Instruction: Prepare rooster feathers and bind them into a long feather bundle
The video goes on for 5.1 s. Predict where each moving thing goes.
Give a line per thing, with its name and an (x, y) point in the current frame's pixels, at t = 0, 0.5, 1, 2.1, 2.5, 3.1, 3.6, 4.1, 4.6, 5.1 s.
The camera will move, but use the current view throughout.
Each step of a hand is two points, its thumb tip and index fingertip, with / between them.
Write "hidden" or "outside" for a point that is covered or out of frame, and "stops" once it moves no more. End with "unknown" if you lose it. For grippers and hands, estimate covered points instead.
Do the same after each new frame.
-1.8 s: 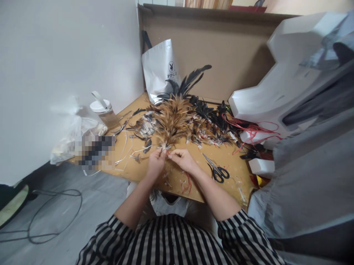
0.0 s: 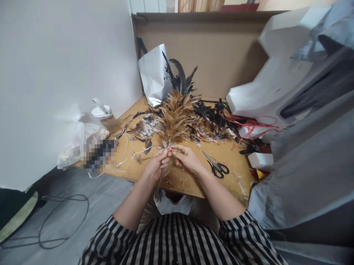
long brown and black feather bundle: (176, 116) (175, 121) (175, 123) (164, 121) (165, 122) (167, 121) (169, 121) (168, 121) (165, 118) (175, 114)
red binding string: (171, 149) (170, 154) (180, 157) (180, 156) (198, 155) hidden hidden hidden hidden (181, 179)
small dark feather tuft: hidden hidden hidden (183, 139) (162, 147) (165, 150) (167, 149) hidden hidden hidden
right hand: (172, 151)/(170, 148) (173, 155)/(172, 160) (188, 156)/(191, 164) (183, 143)/(188, 143) (168, 153)/(170, 154) (166, 153)/(167, 151) (169, 150)/(171, 151) (168, 151)/(172, 152) (167, 154)/(168, 157) (166, 151)/(165, 155)

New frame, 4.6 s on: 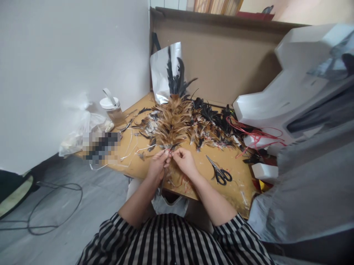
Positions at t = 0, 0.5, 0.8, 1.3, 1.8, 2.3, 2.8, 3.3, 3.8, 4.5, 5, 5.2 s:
long brown and black feather bundle: (175, 118) (186, 114) (194, 114) (189, 111) (182, 115) (176, 119) stops
red binding string: hidden (185, 181) (185, 179) (187, 168) (179, 155) (190, 157) (191, 157) (184, 154) hidden hidden hidden hidden
small brown feather tuft: hidden hidden hidden hidden hidden hidden (220, 141) (191, 140) (176, 146) (175, 146) hidden hidden
left hand: (171, 152)/(171, 153) (171, 153)/(171, 148) (174, 155)/(174, 148) (177, 152)/(179, 152) (175, 152)/(175, 152) (173, 152)/(171, 151) (173, 152)/(172, 151) (174, 151)/(173, 151) (175, 151)/(174, 150) (174, 152)/(173, 151) (175, 153)/(174, 152) (177, 153)/(176, 153)
right hand: (172, 154)/(173, 157) (172, 151)/(171, 155) (174, 149)/(175, 153) (178, 151)/(176, 154) (178, 153)/(179, 157) (216, 147)/(215, 148) (219, 145)/(218, 146) (191, 142)/(193, 145) (177, 146)/(179, 147) (176, 148)/(177, 149) (174, 150)/(179, 153) (175, 150)/(179, 153)

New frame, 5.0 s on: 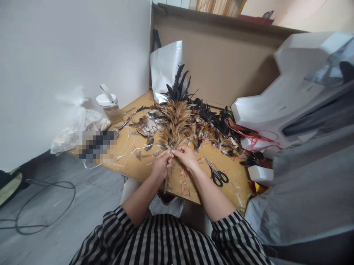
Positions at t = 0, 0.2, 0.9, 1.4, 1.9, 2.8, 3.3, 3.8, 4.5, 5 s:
long brown and black feather bundle: (176, 119) (177, 119) (177, 116) (184, 113) (194, 117) (186, 114) (188, 115) (187, 114) (183, 118) (177, 120)
red binding string: hidden hidden hidden hidden hidden (174, 150) (174, 149) (174, 151) (175, 151) (186, 154)
left hand: (173, 153)/(172, 152) (174, 154)/(174, 153) (171, 149)/(171, 153) (170, 148)/(173, 144) (175, 154)/(177, 146) (174, 150)/(174, 149) (174, 153)/(174, 149) unknown
right hand: (172, 150)/(177, 153) (172, 150)/(177, 153) (172, 152)/(172, 154) (171, 150)/(171, 152) (173, 149)/(174, 152) (174, 151)/(174, 152) (174, 152)/(175, 154) (175, 152)/(176, 154) (176, 152)/(175, 153) (203, 145)/(203, 149)

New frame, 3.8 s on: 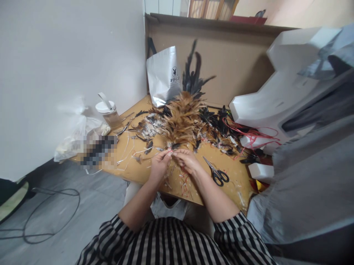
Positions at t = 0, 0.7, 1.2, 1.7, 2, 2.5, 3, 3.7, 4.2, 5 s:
long brown and black feather bundle: (183, 116) (179, 120) (174, 122) (173, 120) (173, 121) (174, 122) (177, 121) (180, 122) (180, 122) (176, 117)
red binding string: (172, 152) (173, 153) (185, 156) (185, 157) (186, 156) (182, 155) hidden hidden hidden hidden
small brown and black feather tuft: hidden hidden hidden (198, 142) (200, 138) (192, 145) (181, 148) (177, 149) (176, 151) hidden
right hand: (173, 153)/(174, 155) (174, 154)/(174, 155) (202, 146)/(202, 150) (197, 148)/(198, 150) (200, 142)/(203, 143) (190, 147)/(192, 149) (174, 152)/(180, 160) (178, 150)/(179, 154) (174, 151)/(174, 155) (172, 153)/(172, 156)

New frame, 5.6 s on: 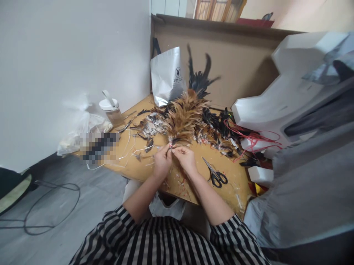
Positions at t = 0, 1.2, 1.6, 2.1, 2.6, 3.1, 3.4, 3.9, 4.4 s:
long brown and black feather bundle: (186, 114) (186, 114) (181, 115) (172, 118) (171, 119) (172, 119) (174, 120) (174, 120) (173, 113)
red binding string: hidden (175, 149) (174, 151) (182, 153) (183, 154) (179, 153) (176, 152) (171, 151) (165, 150)
small brown feather tuft: hidden hidden hidden (192, 136) (193, 138) (181, 137) (171, 145) (171, 144) hidden
left hand: (171, 150)/(173, 143) (174, 150)/(173, 153) (173, 150)/(173, 154) (169, 150)/(168, 151) (169, 150)/(168, 151) (170, 150)/(170, 152) (172, 151)/(172, 152) (172, 150)/(171, 157) (167, 148)/(166, 153)
right hand: (172, 150)/(173, 153) (174, 151)/(175, 154) (178, 150)/(178, 155) (190, 142)/(192, 145) (191, 145)/(192, 148) (180, 141)/(183, 144) (169, 147)/(172, 151) (169, 148)/(175, 151) (168, 149)/(168, 153)

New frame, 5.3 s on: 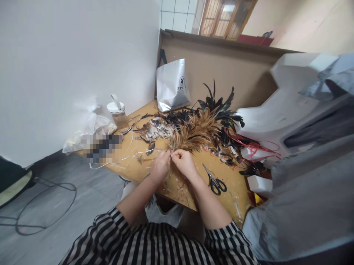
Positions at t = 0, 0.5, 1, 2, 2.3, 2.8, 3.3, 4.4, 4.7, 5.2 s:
long brown and black feather bundle: (199, 128) (179, 117) (198, 115) (173, 126) (177, 124) (176, 126) (177, 124) (175, 128) stops
red binding string: (172, 153) (143, 152) (181, 159) (169, 158) (170, 157) (170, 158) (171, 157) (181, 167) (182, 166) (180, 164)
small brown feather tuft: hidden hidden hidden hidden hidden hidden hidden (217, 147) (217, 147) (182, 150)
left hand: (172, 158)/(174, 155) (165, 150)/(166, 157) (178, 159)/(181, 161) (169, 155)/(167, 163) (170, 156)/(168, 162) (171, 156)/(169, 159) (168, 153)/(167, 155) (169, 156)/(167, 158) stops
right hand: (172, 155)/(172, 159) (186, 150)/(183, 156) (176, 159)/(177, 164) (171, 159)/(171, 162) (173, 157)/(173, 160) (172, 157)/(171, 160) (175, 157)/(174, 159) (217, 151)/(219, 150) (223, 147)/(222, 150) (185, 151)/(188, 152)

